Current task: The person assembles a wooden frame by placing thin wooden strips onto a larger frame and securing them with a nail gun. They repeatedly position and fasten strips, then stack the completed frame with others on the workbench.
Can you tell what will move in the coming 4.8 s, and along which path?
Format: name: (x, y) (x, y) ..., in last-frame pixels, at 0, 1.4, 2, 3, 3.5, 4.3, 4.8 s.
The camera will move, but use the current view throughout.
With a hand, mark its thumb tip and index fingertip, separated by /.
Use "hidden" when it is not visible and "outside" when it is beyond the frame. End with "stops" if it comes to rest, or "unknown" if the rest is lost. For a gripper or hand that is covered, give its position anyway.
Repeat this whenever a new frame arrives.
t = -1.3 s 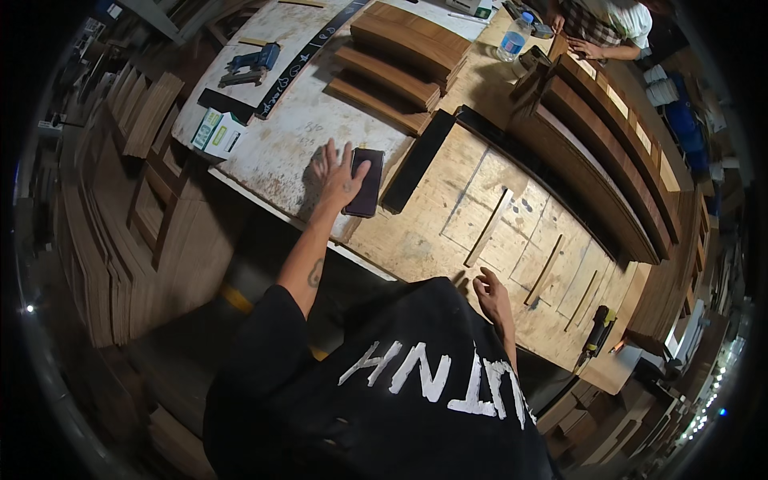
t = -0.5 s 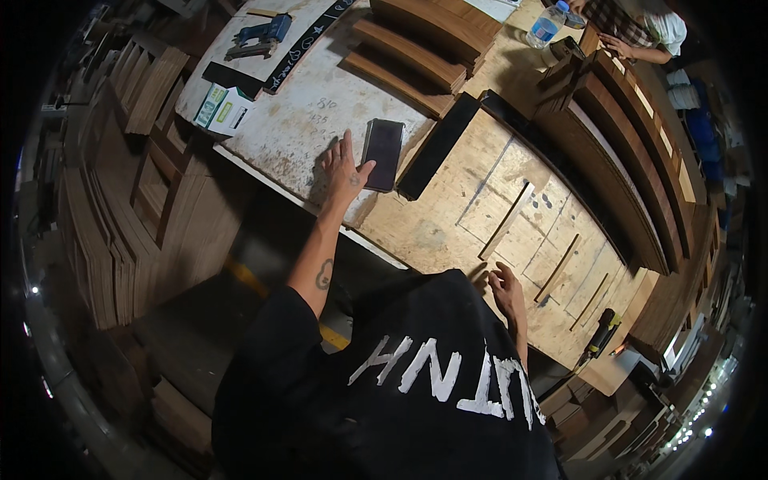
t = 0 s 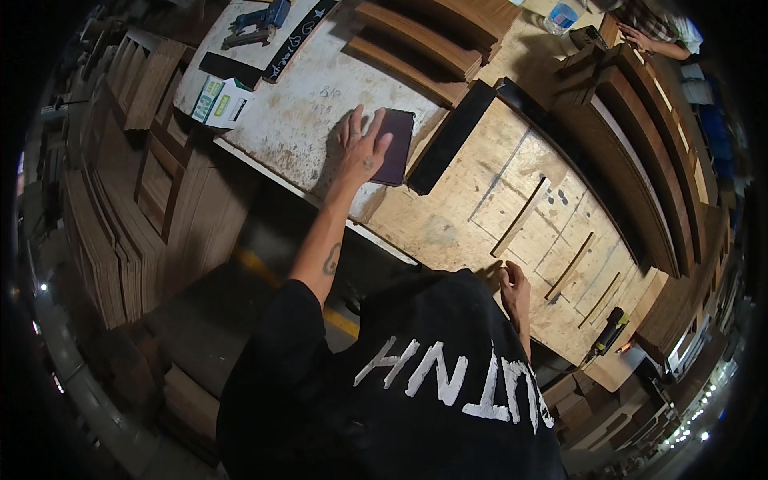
long dark wooden rail: hidden hidden hidden hidden (654, 166) (640, 171) (633, 194)
small thin wooden stick: (493, 266) (509, 265) (511, 270) (568, 282) stops
left hand: (388, 135)/(381, 110) (387, 147)/(364, 112) (382, 143)/(368, 118) (430, 208)/(428, 206) (464, 251)/(459, 245) (526, 226)/(521, 221) (652, 190)/(644, 183)
right hand: (502, 270)/(508, 262) (518, 267)/(525, 263) (493, 278)/(526, 264) (538, 269)/(537, 276) (664, 264)/(671, 267) (674, 265)/(670, 263) (646, 314)/(645, 306)

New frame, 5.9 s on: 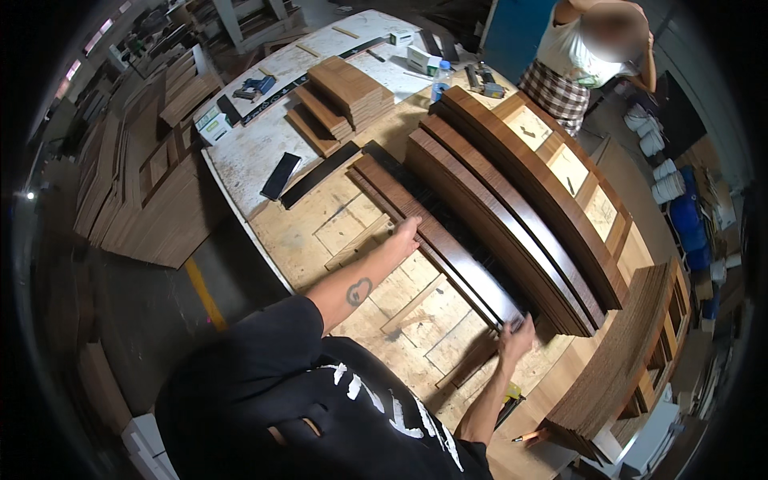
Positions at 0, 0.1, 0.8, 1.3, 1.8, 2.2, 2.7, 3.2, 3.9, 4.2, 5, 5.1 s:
long dark wooden rail: (442, 244) (442, 241) (432, 267) (340, 321) (340, 300) stops
long dark wooden rail: (450, 238) (458, 236) (457, 262) (457, 262) (448, 237) (429, 225) (436, 228) (428, 224) stops
small thin wooden stick: (415, 320) (415, 320) (415, 320) (415, 320) (415, 320) (415, 320) (415, 320) (408, 251) (399, 257) stops
left hand: (417, 216)/(416, 223) (423, 209)/(423, 217) (403, 223)/(401, 236) (313, 292)/(313, 297) (308, 299)/(311, 300) (314, 281)/(313, 281) (266, 232)/(267, 233) (275, 187)/(269, 172) (276, 202)/(271, 171) (281, 198)/(271, 168) (272, 202)/(272, 181) (273, 213)/(276, 192)
right hand: (506, 322)/(529, 313) (495, 310)/(520, 295) (451, 337)/(473, 318) (398, 366)/(415, 351) (523, 315)/(540, 324) (501, 306)/(529, 308) (455, 263)/(474, 250) (416, 261)/(437, 248) (393, 262)/(410, 258) (393, 262)/(414, 257) stops

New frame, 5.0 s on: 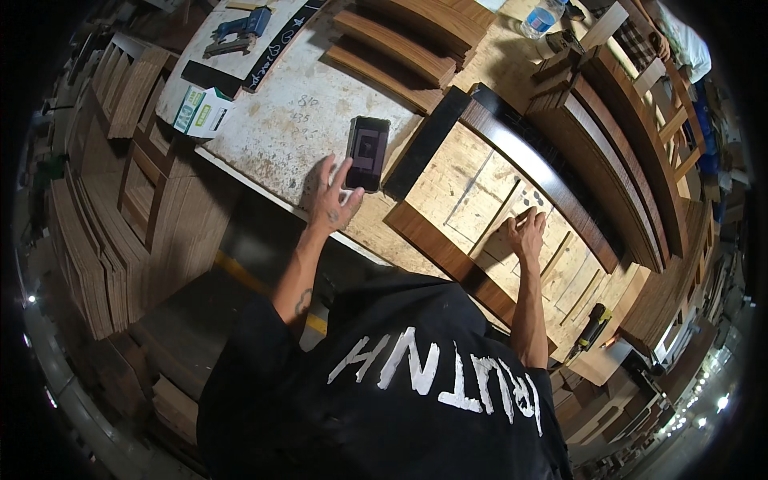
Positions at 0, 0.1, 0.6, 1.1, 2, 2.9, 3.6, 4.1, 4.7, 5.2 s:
left hand: (361, 190)/(348, 160) (367, 202)/(360, 173) (368, 209)/(358, 181) (368, 208)/(344, 173) (367, 210)/(358, 179) (379, 199)/(368, 165) (374, 189)/(363, 161) (361, 181)/(338, 156) (367, 184)/(351, 159) (377, 185)/(369, 157)

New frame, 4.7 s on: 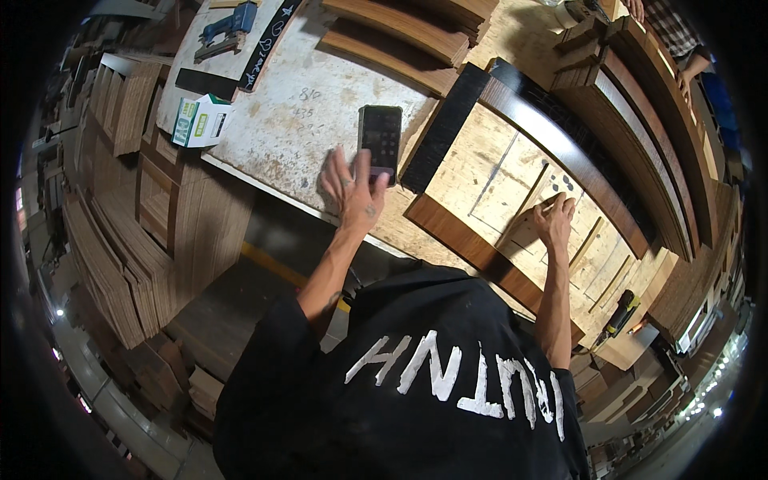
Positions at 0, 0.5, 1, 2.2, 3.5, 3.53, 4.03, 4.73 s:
short brown wooden slat: hidden hidden hidden hidden hidden hidden (385, 17) (497, 177)
short brown wooden slat: hidden hidden hidden hidden (355, 43) (363, 45) (384, 8) (511, 185)
left hand: (383, 177)/(363, 151) (394, 176)/(382, 147) (385, 177)/(357, 145) (525, 248)/(521, 225) (364, 36)/(362, 42) (378, 40)/(375, 45) (399, 27)/(388, 25) (482, 209)/(475, 206)
right hand: (539, 207)/(563, 192) (537, 206)/(564, 192) (536, 205)/(562, 192) (661, 254)/(674, 256) (532, 280)/(532, 272) (532, 283)/(533, 276) (539, 265)/(539, 258) (479, 228)/(513, 204)

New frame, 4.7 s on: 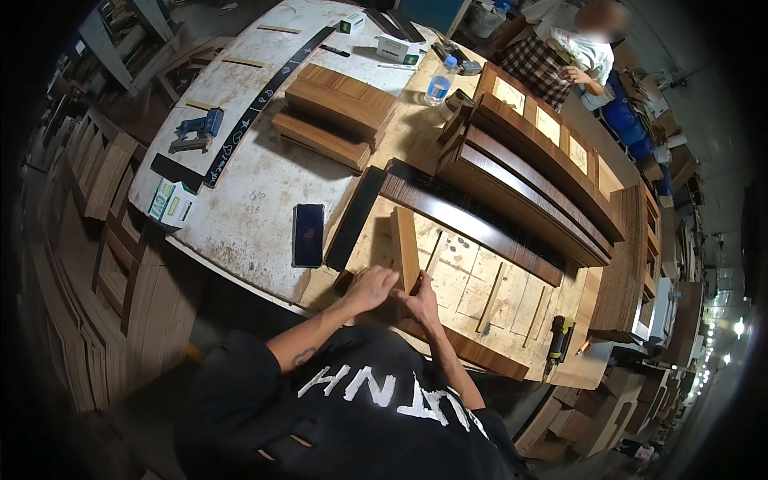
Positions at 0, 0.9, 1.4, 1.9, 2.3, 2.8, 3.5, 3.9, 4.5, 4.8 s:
short brown wooden slat: (401, 250) (379, 236) (374, 227) (370, 240) (373, 232) (372, 231) (368, 243) stops
short brown wooden slat: (408, 247) (462, 266) (454, 268) (450, 268) (444, 273) stops
short brown wooden slat: hidden hidden hidden hidden hidden (319, 135) (324, 146) (467, 265) (501, 298) (500, 298)
short brown wooden slat: hidden hidden hidden hidden hidden hidden hidden (319, 139) (320, 142) (367, 184)
left hand: (393, 276)/(388, 276) (387, 271)/(385, 243) (375, 260)/(377, 235) (387, 303)/(389, 282) (374, 258)/(370, 230) (376, 253)/(372, 227) (354, 166)/(342, 172) (421, 305)/(423, 292) (341, 149)/(336, 162) (370, 206)/(368, 211)
right hand: (394, 292)/(420, 270) (442, 297)/(469, 287) (438, 297)/(462, 285) (433, 306)/(455, 293) (421, 311)/(446, 296) (419, 306)/(442, 291) (445, 304)/(464, 295) (441, 288)/(464, 274) (487, 305)/(503, 297) (485, 301)/(500, 295)

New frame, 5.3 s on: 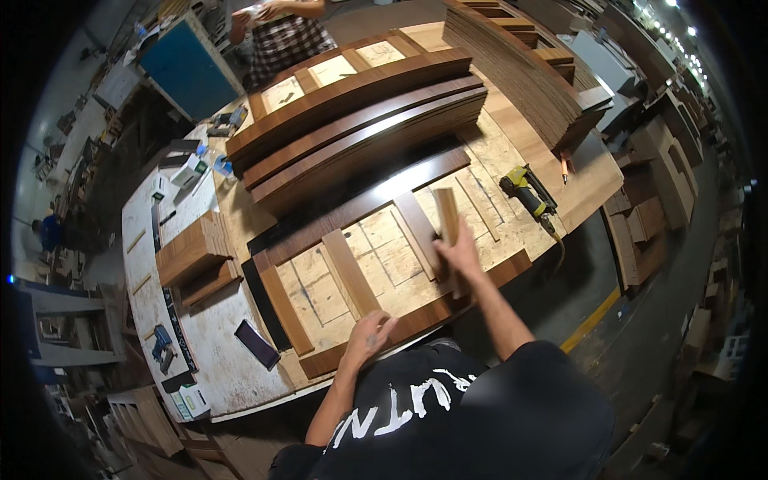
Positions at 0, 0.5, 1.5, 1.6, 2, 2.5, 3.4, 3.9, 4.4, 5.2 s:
short brown wooden slat: (449, 234) (488, 201) stops
left hand: (397, 320)/(391, 320) (403, 325)/(398, 329) (353, 344)/(351, 345) (333, 346)/(332, 347) (289, 353)/(264, 355) (256, 330)/(242, 332) (255, 322)/(236, 329) (311, 318)/(286, 303) (320, 348)/(292, 344) (370, 297)/(346, 293)
right hand: (438, 241)/(463, 211) (483, 210)/(491, 196) (427, 246)/(438, 222) (432, 240)/(442, 216) (381, 272)/(388, 244) (371, 287)/(374, 258) (370, 295)/(374, 265) (362, 293)/(366, 266) (462, 273)/(485, 258) (517, 245)/(529, 228)

